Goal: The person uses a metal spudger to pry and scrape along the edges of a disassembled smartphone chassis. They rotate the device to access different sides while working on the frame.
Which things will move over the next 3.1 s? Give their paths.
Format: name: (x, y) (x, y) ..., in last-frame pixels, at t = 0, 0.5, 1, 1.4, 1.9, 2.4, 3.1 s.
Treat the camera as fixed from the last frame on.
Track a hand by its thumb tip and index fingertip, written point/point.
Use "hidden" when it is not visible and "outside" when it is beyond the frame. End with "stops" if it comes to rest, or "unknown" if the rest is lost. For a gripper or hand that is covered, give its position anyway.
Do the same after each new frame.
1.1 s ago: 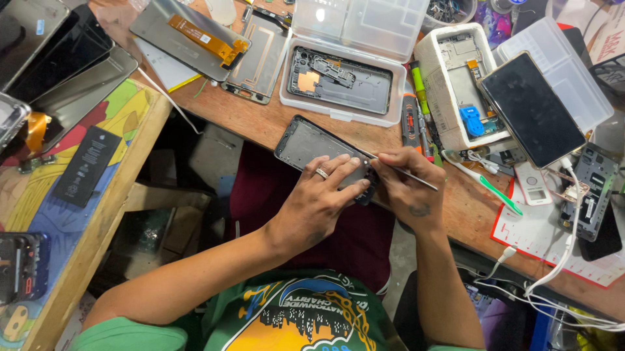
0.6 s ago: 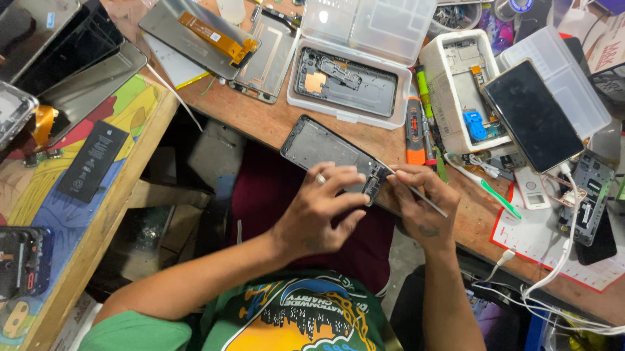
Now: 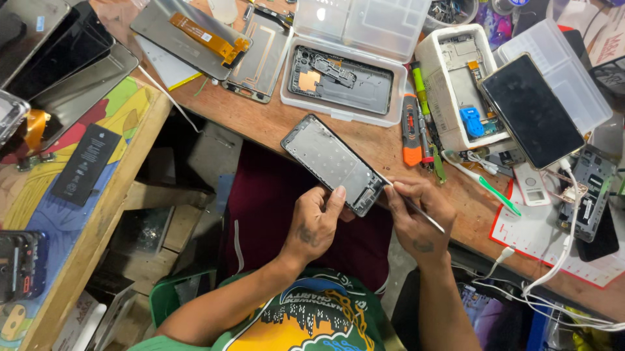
black smartphone chassis: (333, 165) (334, 168) (336, 168) (334, 169) (334, 171) (346, 191) (348, 190)
thin metal spudger: (415, 207) (398, 199) (403, 215) (382, 169) (360, 145) (392, 194) (383, 161)
left hand: (343, 189)/(347, 207) (343, 184)/(342, 216) (344, 183)/(341, 218) (345, 185)/(338, 219) (345, 190)/(340, 222) (352, 190)/(348, 213) (354, 189)/(345, 214)
right hand: (389, 190)/(397, 190) (377, 183)/(385, 185) (382, 195)/(392, 198) (357, 157)/(366, 155) (338, 136)/(345, 132) (372, 182)/(379, 179) (361, 149)/(366, 150)

